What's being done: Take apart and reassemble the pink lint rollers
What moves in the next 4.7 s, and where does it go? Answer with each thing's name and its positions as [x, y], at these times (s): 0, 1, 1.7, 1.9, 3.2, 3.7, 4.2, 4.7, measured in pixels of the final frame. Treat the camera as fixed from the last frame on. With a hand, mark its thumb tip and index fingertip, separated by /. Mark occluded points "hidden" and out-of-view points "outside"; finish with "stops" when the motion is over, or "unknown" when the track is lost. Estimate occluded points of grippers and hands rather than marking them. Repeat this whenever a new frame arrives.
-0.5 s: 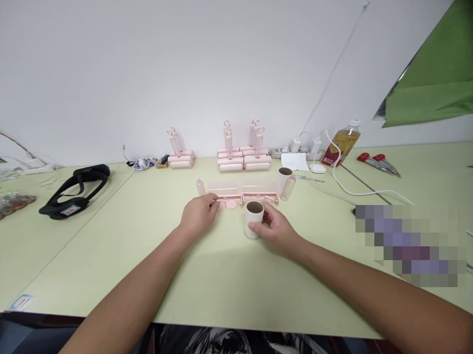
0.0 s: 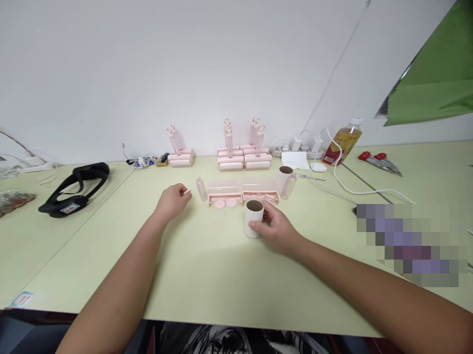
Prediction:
white lint paper roll: [253, 218] [252, 218] [249, 227] stops
pink round end cap: [220, 204] [223, 208] [227, 205] [234, 210] [238, 215] [240, 210] stops
left hand: [191, 193]/[187, 197] [223, 211]/[222, 216] [232, 206]/[233, 204] [236, 211]/[223, 215] [240, 223]/[239, 214] [241, 230]/[241, 205] stops
right hand: [250, 222]/[251, 214] [248, 226]/[247, 213] [244, 237]/[240, 220] [245, 237]/[240, 220] [245, 238]/[239, 223] [246, 231]/[243, 220] stops

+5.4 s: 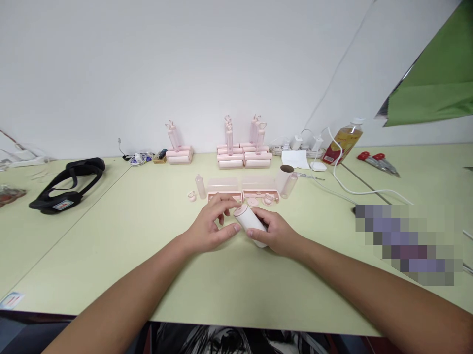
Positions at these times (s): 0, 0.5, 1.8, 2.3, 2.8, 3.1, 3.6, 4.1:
white lint paper roll: [251, 224] [251, 224] [253, 225] [257, 221] [250, 212] [251, 217] [252, 221] [251, 226]
pink round end cap: hidden [231, 202] hidden [220, 222] [226, 200] [230, 205] [232, 210] [233, 213]
left hand: [239, 227]/[242, 207] [235, 222]/[226, 185] [229, 223]/[221, 215] [221, 227]/[218, 227] [229, 204]/[220, 206] [234, 212]/[229, 199] [236, 219]/[232, 202] [239, 226]/[238, 207]
right hand: [246, 231]/[241, 218] [246, 231]/[243, 220] [247, 228]/[246, 221] [252, 219]/[254, 199] [258, 213]/[267, 211] [258, 217]/[262, 213] [259, 221]/[254, 213] [255, 230]/[243, 221]

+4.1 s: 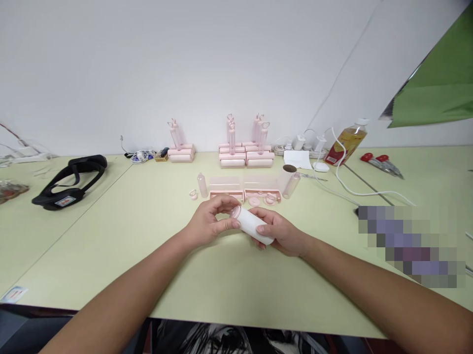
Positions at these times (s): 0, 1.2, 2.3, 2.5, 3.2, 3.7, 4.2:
white lint paper roll: [253, 225] [254, 218] [254, 218] [256, 219] [255, 219] [247, 219] [247, 217]
pink round end cap: [236, 212] [241, 203] [240, 204] [241, 206] [241, 204] [225, 220] [230, 227]
left hand: [242, 225]/[240, 206] [240, 223]/[239, 197] [235, 217]/[227, 184] [236, 224]/[240, 202] [217, 207]/[213, 200] [224, 207]/[220, 205] [224, 215]/[230, 199]
right hand: [257, 229]/[245, 220] [257, 221]/[249, 211] [257, 220]/[248, 210] [258, 220]/[249, 210] [257, 221]/[250, 212] [257, 221]/[253, 210] [256, 208]/[257, 204]

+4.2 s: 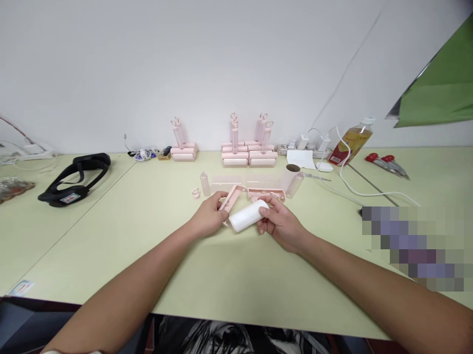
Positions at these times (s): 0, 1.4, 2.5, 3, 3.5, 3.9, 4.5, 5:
white lint paper roll: [249, 216] [258, 229] [262, 245] [263, 246] [264, 247] [256, 234] stops
pink lint roller housing: [231, 200] [246, 236] [257, 260] [259, 261] [259, 261] [251, 252] stops
left hand: [226, 213]/[233, 198] [248, 211]/[251, 205] [235, 240]/[244, 237] [236, 243]/[242, 242] [243, 243]/[243, 232] [255, 236]/[252, 216] [252, 236]/[247, 220] [252, 237]/[247, 220]
right hand: [259, 207]/[259, 203] [248, 228]/[254, 198] [263, 253]/[239, 217] [267, 255]/[234, 228] [265, 259]/[236, 228] [252, 244]/[237, 216] [250, 250]/[235, 221] [251, 249]/[235, 222]

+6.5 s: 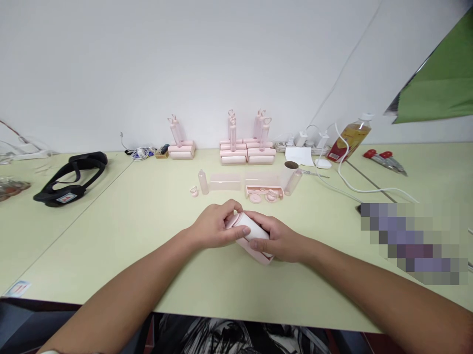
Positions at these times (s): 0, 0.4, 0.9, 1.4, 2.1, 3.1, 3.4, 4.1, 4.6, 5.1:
white lint paper roll: [255, 233] [255, 233] [257, 223] [259, 222] [255, 222] [251, 223] [251, 224] [250, 225] [253, 223] [252, 222]
pink lint roller housing: [250, 247] [250, 247] [248, 231] [249, 228] [244, 227] [241, 228] [242, 229] [240, 230] [244, 231] [245, 230]
left hand: [248, 231]/[240, 218] [248, 230]/[240, 217] [243, 219]/[238, 204] [245, 215]/[242, 215] [242, 213]/[239, 213] [242, 213]/[237, 214] [240, 214]/[237, 215] [239, 216]/[235, 216] [242, 209]/[234, 218] [214, 188]/[210, 190]
right hand: [249, 245]/[234, 218] [250, 244]/[235, 217] [251, 230]/[244, 204] [254, 224]/[247, 209] [262, 209]/[258, 200] [252, 225]/[252, 200] [249, 228]/[252, 199] [251, 226]/[252, 200] [250, 226]/[249, 199] [254, 219]/[251, 206]

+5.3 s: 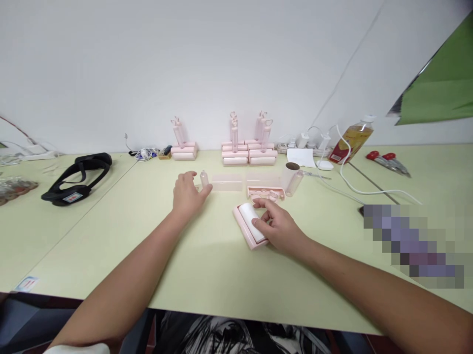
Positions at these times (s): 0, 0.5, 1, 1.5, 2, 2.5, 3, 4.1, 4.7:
translucent pink handle: [205, 180] [210, 184] [257, 228] [252, 220] [252, 221] [253, 221] [258, 223] [257, 226] [255, 234]
pink hanging loop cap: [202, 192] [205, 193] [233, 229] [224, 216] [224, 211] [234, 217] [231, 214] [235, 219] [236, 228]
left hand: [208, 185]/[197, 175] [215, 193]/[210, 197] [245, 234]/[241, 225] [228, 191]/[226, 200] [224, 190]/[224, 201] [241, 207]/[241, 218] [243, 221]/[242, 216] [251, 231]/[242, 228] [246, 238]/[230, 235]
right hand: [255, 219]/[252, 207] [258, 215]/[255, 199] [259, 230]/[259, 227] [259, 227]/[265, 223] [257, 230]/[264, 226] [255, 228]/[250, 215] [255, 230]/[253, 222] [255, 234]/[255, 234] [255, 242]/[257, 243]

